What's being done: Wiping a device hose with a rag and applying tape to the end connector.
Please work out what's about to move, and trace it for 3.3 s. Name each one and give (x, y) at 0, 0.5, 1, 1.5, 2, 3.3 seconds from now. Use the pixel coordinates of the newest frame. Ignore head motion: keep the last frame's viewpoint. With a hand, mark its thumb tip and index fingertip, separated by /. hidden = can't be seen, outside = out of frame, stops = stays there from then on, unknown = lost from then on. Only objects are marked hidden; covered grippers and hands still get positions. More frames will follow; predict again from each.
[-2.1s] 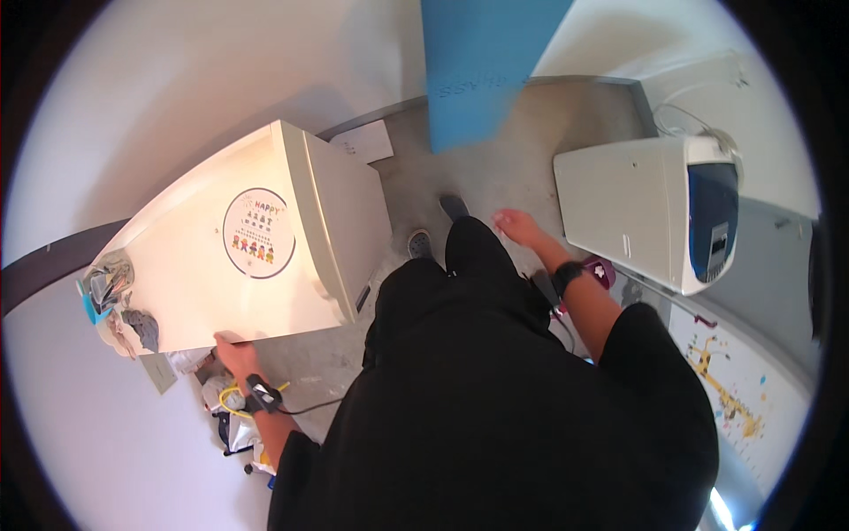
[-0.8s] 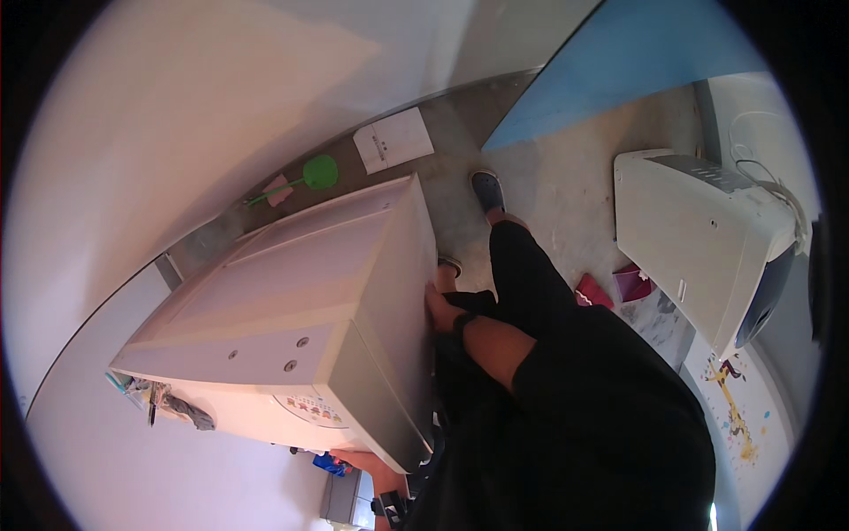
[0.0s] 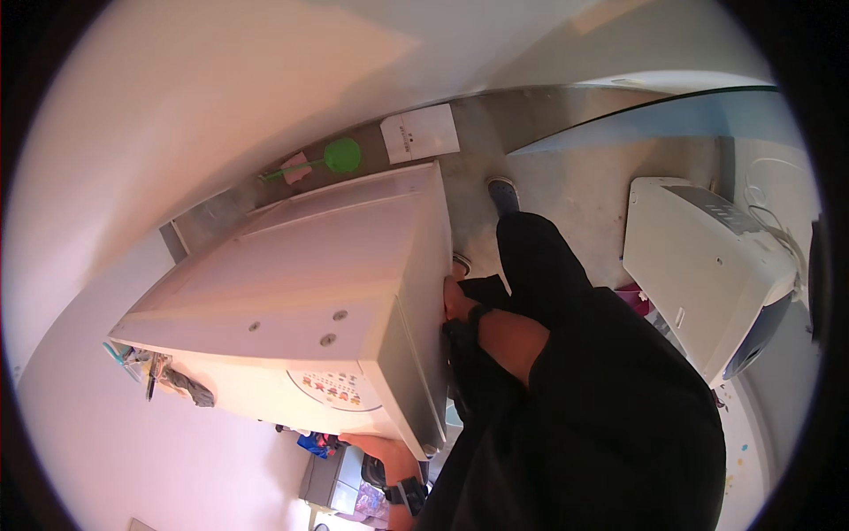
cream wooden cabinet: (299, 312) (290, 301) (275, 268) (260, 263) (254, 243) (254, 243)
left hand: (340, 433)/(357, 404) (336, 414)/(348, 380) (333, 390)/(341, 351) (342, 373)/(361, 333) (356, 402)/(362, 388) (163, 371)/(153, 350)
right hand: (433, 271)/(425, 285) (439, 245)/(432, 256) (441, 240)/(433, 215) (504, 188)/(495, 191) (564, 246)/(565, 249) (278, 331)/(286, 317)

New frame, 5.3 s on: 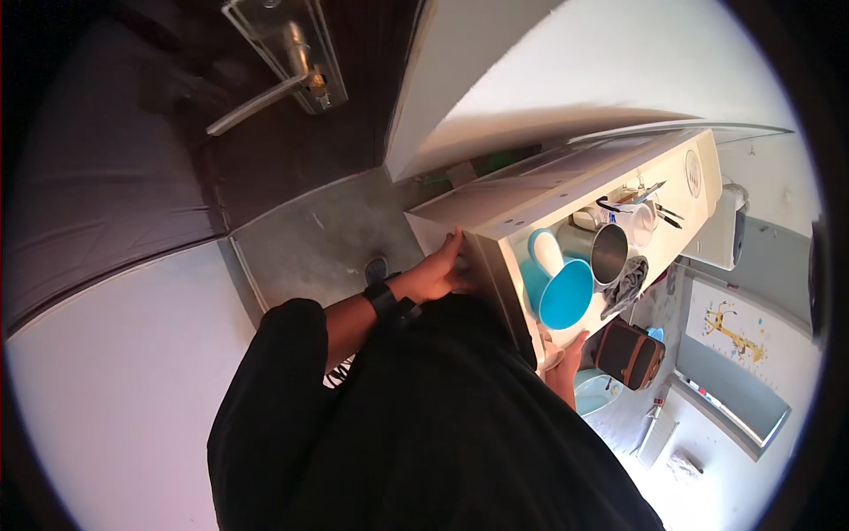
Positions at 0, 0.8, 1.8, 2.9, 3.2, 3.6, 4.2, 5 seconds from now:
cream wooden cabinet: (584, 239) (594, 231) (569, 196) (589, 221) (585, 223) (577, 211) (569, 164) (569, 164)
left hand: (457, 230)/(476, 238) (477, 231)/(484, 230) (481, 249)/(469, 228) (490, 260)/(480, 241) (492, 259)/(482, 238) (482, 253)/(479, 232) (433, 281)/(436, 278) (545, 278)/(536, 280)
right hand: (587, 334)/(567, 322) (578, 326)/(560, 308) (565, 306)/(549, 290) (570, 322)/(545, 299) (567, 322)/(546, 301) (567, 320)/(549, 303) (542, 319)/(523, 310) (560, 363)/(555, 365)

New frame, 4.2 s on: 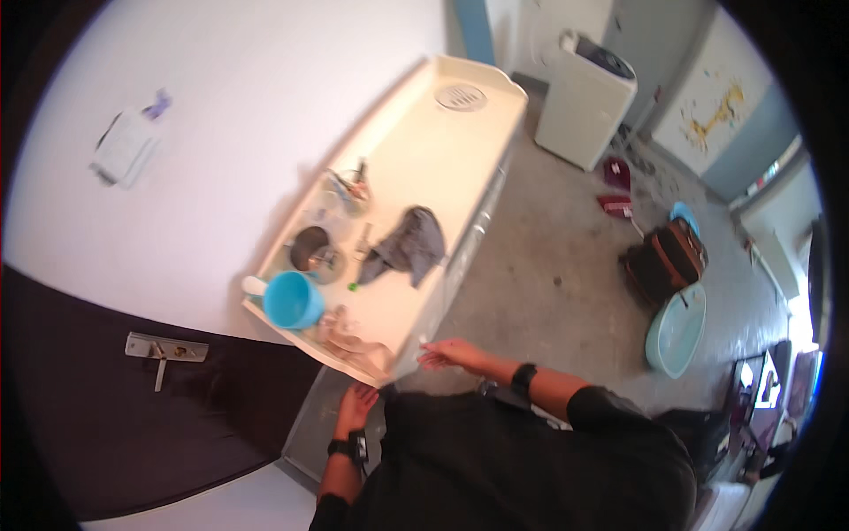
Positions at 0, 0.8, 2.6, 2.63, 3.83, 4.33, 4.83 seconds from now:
gray-fronted cabinet drawer: hidden (478, 211) (468, 214) (468, 214) (462, 204) (473, 206) (478, 208)
left hand: (353, 379)/(362, 376) (467, 300)/(470, 309) (431, 240)/(395, 240) (431, 243)/(396, 241) (436, 237)/(401, 236) (432, 244)/(393, 239) (428, 245)/(391, 238)
right hand: (433, 336)/(426, 344) (585, 342)/(584, 349) (499, 218)/(494, 213) (500, 216)/(495, 212) (479, 201)/(477, 201) (494, 207)/(491, 207) (504, 209)/(500, 209)

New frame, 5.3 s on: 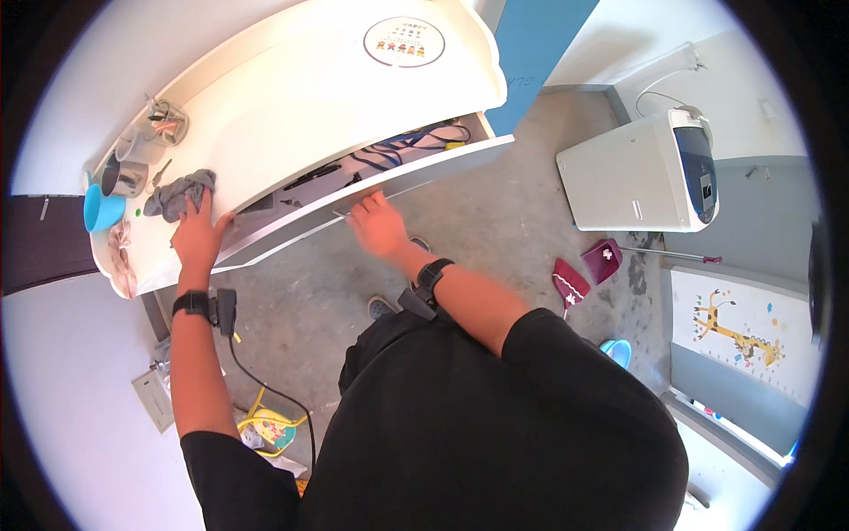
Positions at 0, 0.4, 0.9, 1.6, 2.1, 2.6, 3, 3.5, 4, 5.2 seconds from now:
small gray device with blue lanyard: hidden hidden hidden (444, 129) (444, 129) (458, 126) (435, 149) (440, 145) (443, 144) (455, 138)
right hand: (353, 222)/(358, 215) (340, 206)/(348, 201) (335, 201)/(344, 195) (356, 232)/(364, 228) (361, 229)/(361, 226) (459, 139)/(458, 135) (443, 159)/(444, 160) (460, 145)/(455, 128) (439, 155)/(437, 144) (465, 155)/(455, 112)

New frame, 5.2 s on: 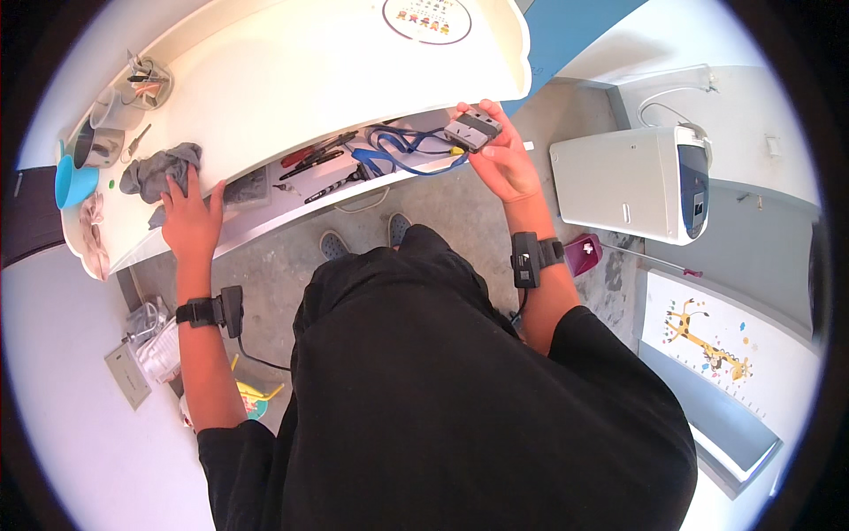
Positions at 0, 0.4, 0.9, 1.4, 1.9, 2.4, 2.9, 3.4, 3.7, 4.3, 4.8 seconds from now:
gray-fronted cabinet drawer: (358, 173) (358, 173) (358, 173) (358, 173) (358, 173) (358, 173) (347, 182) (354, 191) (347, 162) (345, 138) (345, 138)
gray rag: (161, 171) (161, 171) (161, 171) (161, 171) (175, 169) (218, 117) (214, 127) stops
small gray device with blue lanyard: (472, 129) (481, 123) (492, 125) (481, 133) (478, 135) (478, 135) (478, 135) (478, 135) hidden hidden hidden
left hand: (220, 184)/(191, 164) (220, 185)/(190, 164) (222, 183)/(191, 164) (220, 185)/(191, 165) (187, 181)/(176, 190) (205, 162)/(215, 168) (235, 254)/(260, 253) (239, 253)/(242, 238) (234, 219)/(229, 211) (229, 212)/(225, 200) (239, 205)/(233, 187)
right hand: (485, 151)/(479, 103) (501, 139)/(490, 85) (487, 125)/(503, 122) (473, 137)/(476, 126) (455, 182)/(453, 188) (455, 186)/(454, 180) (424, 203)/(424, 194) (417, 197)/(419, 187) (398, 153)/(405, 151) (389, 148)/(392, 145) (383, 145)/(388, 134)

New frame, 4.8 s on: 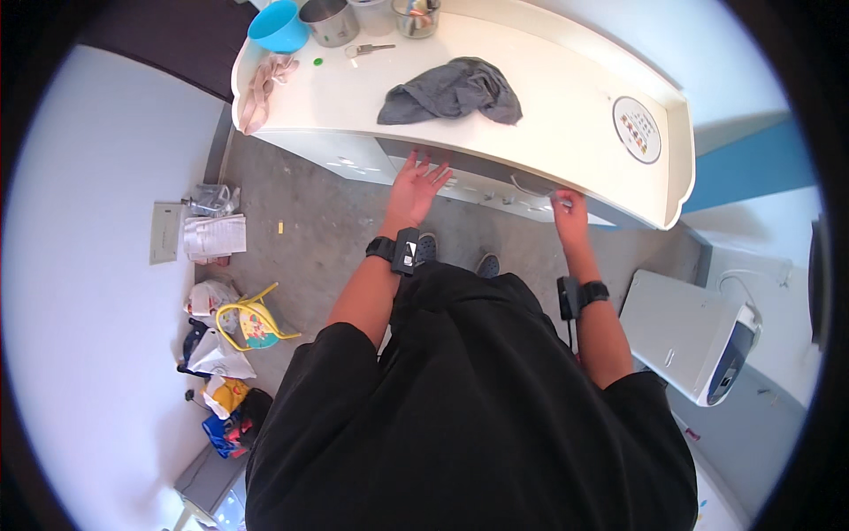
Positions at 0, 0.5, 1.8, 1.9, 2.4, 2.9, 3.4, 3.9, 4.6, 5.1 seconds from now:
gray rag: (451, 93) (451, 93) (455, 94) (463, 96) (483, 97) (448, 93) (453, 98) (426, 112) (460, 106) (490, 101)
tall white cabinet door: (329, 154) (329, 154) (311, 155) (325, 150) (337, 149) stops
short white cabinet door: (458, 186) (458, 186) (458, 186) (458, 186) (458, 186) (428, 176) (412, 172) (440, 181) (437, 204) (382, 214)
left hand: (420, 167)/(420, 149) (422, 168)/(428, 156) (367, 154)/(358, 154) (370, 156)/(368, 159) (447, 195)/(445, 191) (443, 179)/(460, 183) (445, 179)/(460, 179) (500, 226)/(492, 208) (468, 248)/(464, 238) (387, 266)/(379, 256)
right hand: (548, 199)/(555, 193) (544, 206)/(543, 196) (415, 115)/(410, 88) (421, 117)/(418, 89) (436, 120)/(432, 94) (400, 123)/(396, 92) (398, 117)/(393, 87) (419, 129)/(406, 89) (398, 129)/(386, 90) (423, 130)/(402, 96)

